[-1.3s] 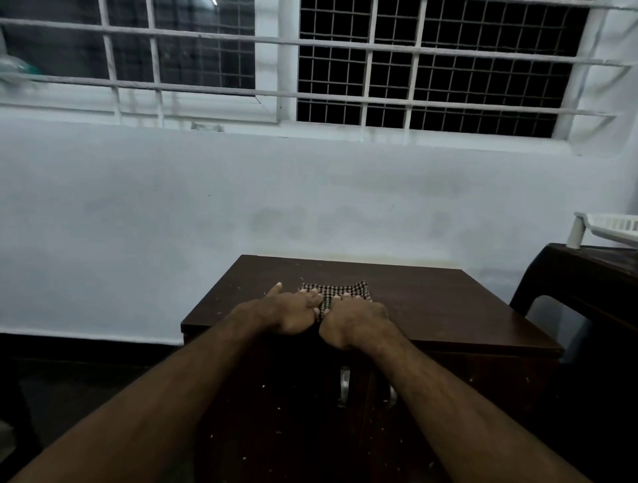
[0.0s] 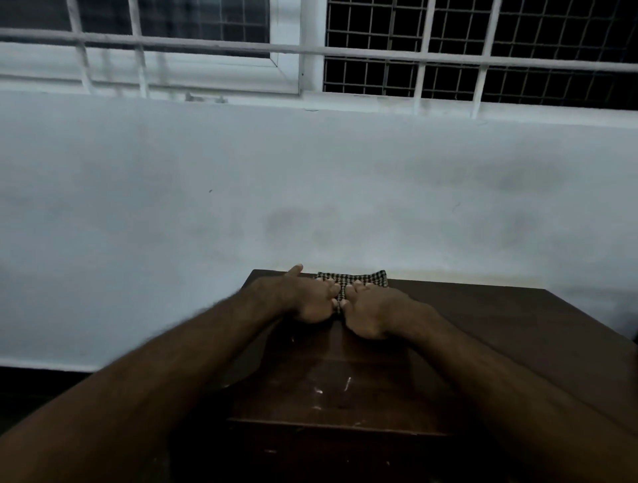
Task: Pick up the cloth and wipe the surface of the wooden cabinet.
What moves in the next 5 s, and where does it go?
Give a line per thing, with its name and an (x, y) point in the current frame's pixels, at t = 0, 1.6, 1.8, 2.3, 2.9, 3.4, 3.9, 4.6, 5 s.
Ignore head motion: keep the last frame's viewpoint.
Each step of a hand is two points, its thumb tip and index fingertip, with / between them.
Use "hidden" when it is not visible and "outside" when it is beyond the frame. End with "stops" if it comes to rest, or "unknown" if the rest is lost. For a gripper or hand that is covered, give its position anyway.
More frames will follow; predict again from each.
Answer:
black-and-white checkered cloth: (347, 283) (272, 278) (262, 296) (246, 350) (303, 353) (375, 361) (259, 357) (452, 362) outside
left hand: (336, 296)/(337, 280) (248, 292)/(259, 279) (236, 311)/(250, 298) (200, 378)/(221, 340) (275, 378)/(283, 336) (345, 392)/(338, 355) (219, 383)/(238, 340) (439, 393)/(420, 348) outside/(617, 372)
right hand: (340, 300)/(349, 284) (260, 300)/(272, 281) (247, 316)/(260, 291) (222, 392)/(237, 342) (295, 393)/(295, 346) (364, 397)/(359, 352) (238, 409)/(253, 352) (472, 405)/(443, 359) outside

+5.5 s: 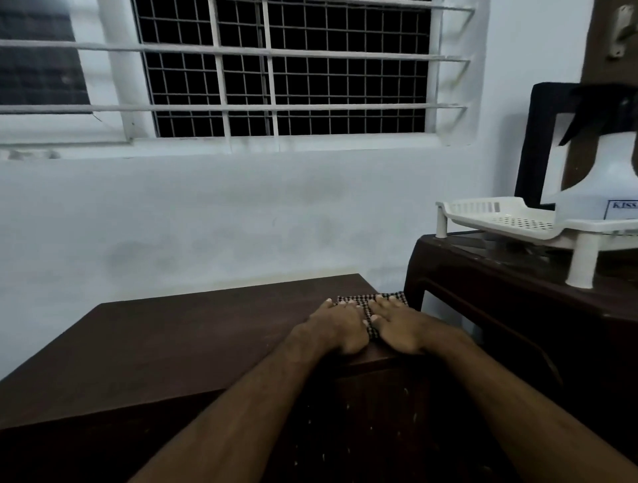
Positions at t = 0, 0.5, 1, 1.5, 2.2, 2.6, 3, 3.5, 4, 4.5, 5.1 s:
black-and-white checkered cloth: (367, 307) (343, 274) (330, 276) (189, 292) (134, 302) (130, 297) (110, 315) (58, 360) (26, 381) (21, 384) (45, 386)
left hand: (365, 320)/(359, 311) (341, 281)/(341, 277) (324, 283)/(324, 282) (174, 302)/(182, 293) (113, 316)/(127, 303) (109, 312)/(121, 300) (80, 336)/(100, 323) (19, 389)/(47, 359) outside/(17, 391) outside (11, 429)/(36, 395)
right hand: (372, 312)/(370, 296) (348, 278)/(347, 268) (325, 284)/(336, 273) (183, 305)/(197, 289) (123, 317)/(144, 298) (118, 310)/(142, 294) (94, 333)/(121, 312) (32, 386)/(70, 353) (4, 420)/(38, 368) outside/(27, 373) (26, 418)/(51, 398)

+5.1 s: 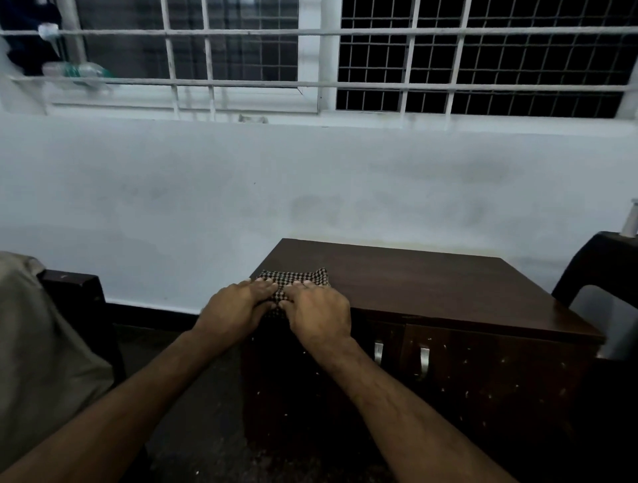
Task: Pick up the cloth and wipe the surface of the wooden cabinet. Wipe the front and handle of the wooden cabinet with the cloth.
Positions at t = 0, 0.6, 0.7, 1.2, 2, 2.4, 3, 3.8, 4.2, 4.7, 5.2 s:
black-and-white checkered cloth: (285, 283) (379, 294) (398, 296) (512, 311) (580, 318) (604, 331) (602, 344) (598, 362) (565, 359) (563, 358) (551, 400)
left hand: (271, 304)/(273, 288) (370, 311)/(372, 292) (391, 313)/(390, 297) (507, 325)/(497, 315) (581, 329)/(572, 327) (595, 335)/(595, 326) (587, 410)/(607, 386) (566, 380)/(556, 363) (539, 344)/(539, 339) (549, 350)/(562, 362) (540, 381)/(552, 404)
right hand: (280, 299)/(287, 292) (381, 312)/(381, 299) (402, 317)/(401, 306) (520, 341)/(521, 326) (599, 346)/(598, 325) (609, 352)/(614, 340) (574, 412)/(570, 403) (601, 365)/(604, 371) (586, 351)/(605, 355) (587, 347)/(606, 347) (574, 388)/(587, 389)

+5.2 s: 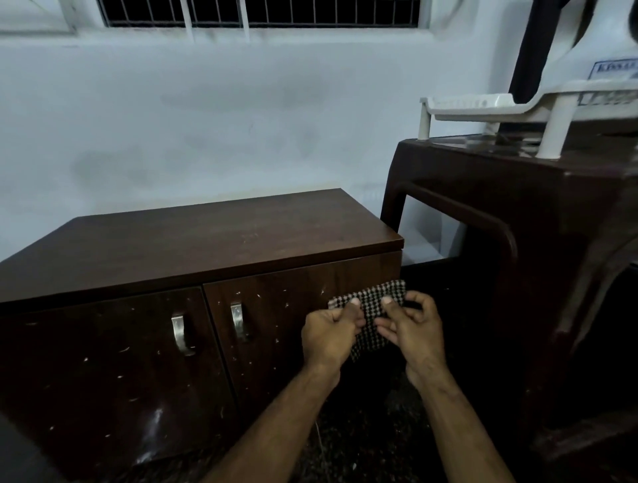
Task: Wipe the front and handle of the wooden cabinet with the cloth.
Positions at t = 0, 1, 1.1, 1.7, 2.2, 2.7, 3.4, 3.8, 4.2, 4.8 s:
black-and-white checkered cloth: (370, 313) (368, 283) (368, 297) (357, 378) (355, 403) (357, 398) (346, 406) (335, 405) (321, 409) (315, 387)
left hand: (357, 298)/(369, 317) (345, 264)/(357, 281) (348, 275)/(359, 292) (349, 374)/(352, 393) (344, 396)/(349, 412) (346, 399)/(349, 398) (332, 408)/(335, 406) (322, 407)/(328, 409) (308, 409)/(316, 413) (297, 384)/(305, 387)
right hand: (387, 294)/(401, 291) (388, 265)/(396, 266) (389, 277)/(396, 277) (376, 376)/(382, 370) (370, 399)/(373, 394) (378, 389)/(383, 382) (364, 401)/(362, 388) (355, 401)/(356, 388) (340, 404)/(346, 392) (333, 382)/(339, 370)

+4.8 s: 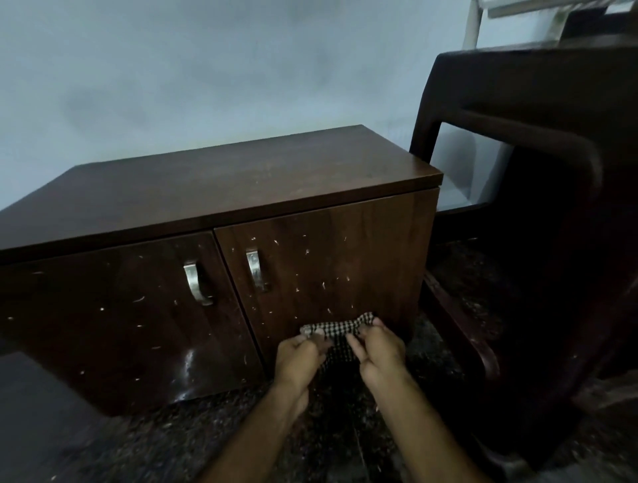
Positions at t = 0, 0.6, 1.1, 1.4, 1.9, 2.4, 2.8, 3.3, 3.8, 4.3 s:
black-and-white checkered cloth: (338, 336) (331, 263) (347, 294) (352, 222) (361, 276) (366, 239) (277, 226) (247, 219) (248, 262) (262, 284)
left hand: (320, 333)/(329, 336) (306, 261)/(321, 257) (331, 287)/(347, 297) (329, 214)/(346, 213) (345, 273)/(358, 282) (339, 236)/(357, 241) (246, 234)/(257, 229) (208, 274)/(227, 260) (221, 262)/(235, 259) (232, 290)/(246, 292)
right hand: (356, 332)/(362, 320) (355, 251)/(367, 244) (369, 291)/(378, 284) (385, 210)/(398, 199) (387, 277)/(390, 261) (395, 217)/(409, 207) (302, 216)/(308, 205) (217, 256)/(208, 235) (278, 248)/(279, 232) (288, 268)/(291, 262)

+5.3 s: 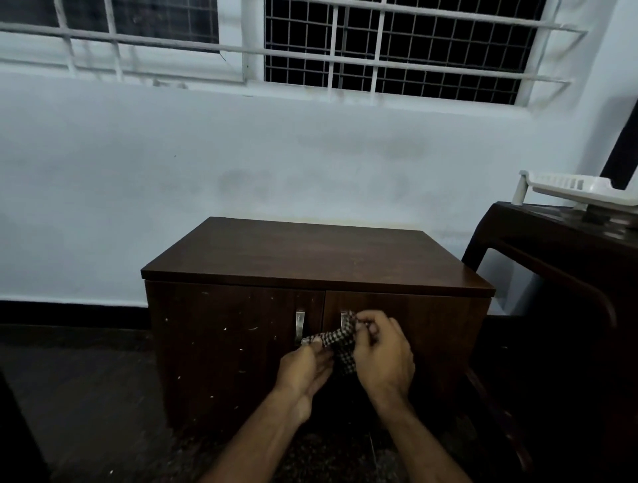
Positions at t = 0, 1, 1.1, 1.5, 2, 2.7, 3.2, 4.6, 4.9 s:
black-and-white checkered cloth: (340, 341) (331, 332) (327, 332) (332, 332) (336, 331) (340, 327) (339, 347) (333, 366) (333, 414)
left hand: (322, 347)/(332, 348) (324, 341)/(334, 339) (323, 341)/(333, 338) (323, 339)/(332, 338) (325, 336)/(336, 341) (330, 325)/(340, 341) (327, 344)/(336, 352) (325, 374)/(335, 380) (329, 420)/(332, 426)
right hand: (362, 325)/(359, 317) (346, 312)/(341, 302) (339, 315)/(336, 306) (353, 310)/(354, 308) (353, 312)/(350, 303) (363, 311)/(363, 304) (357, 340)/(355, 334) (345, 367)/(343, 357) (346, 417)/(347, 410)

